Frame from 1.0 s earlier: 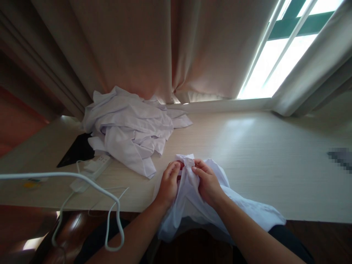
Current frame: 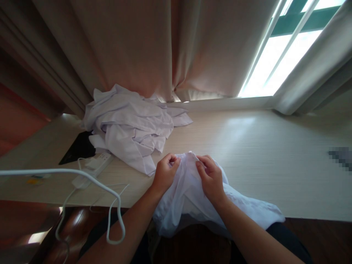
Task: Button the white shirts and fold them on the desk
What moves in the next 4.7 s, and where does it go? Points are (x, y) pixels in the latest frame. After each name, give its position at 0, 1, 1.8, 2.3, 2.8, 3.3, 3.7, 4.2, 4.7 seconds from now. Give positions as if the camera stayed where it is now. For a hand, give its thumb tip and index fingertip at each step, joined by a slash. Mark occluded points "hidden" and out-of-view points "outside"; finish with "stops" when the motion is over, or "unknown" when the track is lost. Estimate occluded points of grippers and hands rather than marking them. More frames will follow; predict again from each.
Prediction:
left hand: (180, 159)/(178, 164) (180, 162)/(181, 168) (184, 166)/(185, 169) (185, 170)/(185, 174) (183, 171)/(183, 176) (185, 170)/(185, 173) (186, 169)/(187, 173) (185, 169)/(185, 173) (189, 171)/(188, 172)
right hand: (197, 163)/(193, 158) (186, 174)/(179, 163) (188, 167)/(188, 171) (188, 170)/(187, 173) (187, 170)/(186, 171) (188, 171)/(188, 171) stops

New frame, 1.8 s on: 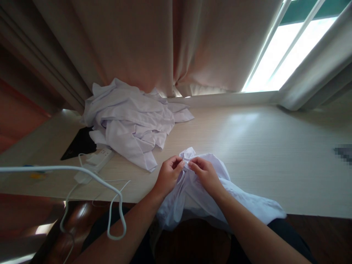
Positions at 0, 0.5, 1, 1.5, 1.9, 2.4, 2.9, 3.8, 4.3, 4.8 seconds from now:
left hand: (186, 162)/(186, 165) (186, 166)/(186, 170) (185, 167)/(184, 172) (186, 166)/(187, 169) (188, 165)/(188, 169) (187, 165)/(187, 169) (190, 167)/(189, 168) (189, 168)/(189, 165) (189, 168)/(188, 169) (190, 169)/(188, 170)

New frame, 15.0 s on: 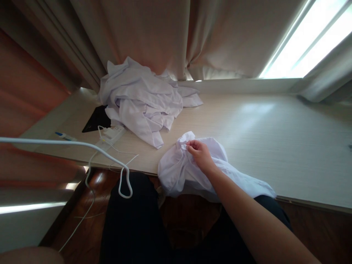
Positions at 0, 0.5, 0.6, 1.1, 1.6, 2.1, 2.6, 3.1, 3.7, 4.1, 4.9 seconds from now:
white button-up shirt: (195, 172) (196, 173) (196, 172) (199, 170) (197, 163) (201, 170) (201, 170) (196, 166) stops
right hand: (186, 147)/(186, 147) (187, 146)/(187, 146) (188, 146)/(187, 146) (192, 141)/(191, 143) (193, 137)/(192, 138) (198, 147)/(198, 147) (194, 143)/(194, 142) (189, 143)/(189, 143) stops

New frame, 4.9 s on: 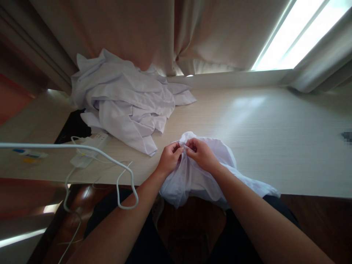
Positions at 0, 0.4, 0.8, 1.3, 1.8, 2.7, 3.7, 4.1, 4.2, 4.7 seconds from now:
right hand: (186, 150)/(186, 149) (187, 150)/(186, 149) (187, 150)/(187, 149) (187, 150)/(187, 149) (187, 150)/(187, 149) (186, 151)/(186, 149) (187, 150)/(188, 150) (186, 147)/(186, 150) (186, 147)/(185, 150) (187, 149)/(186, 135)

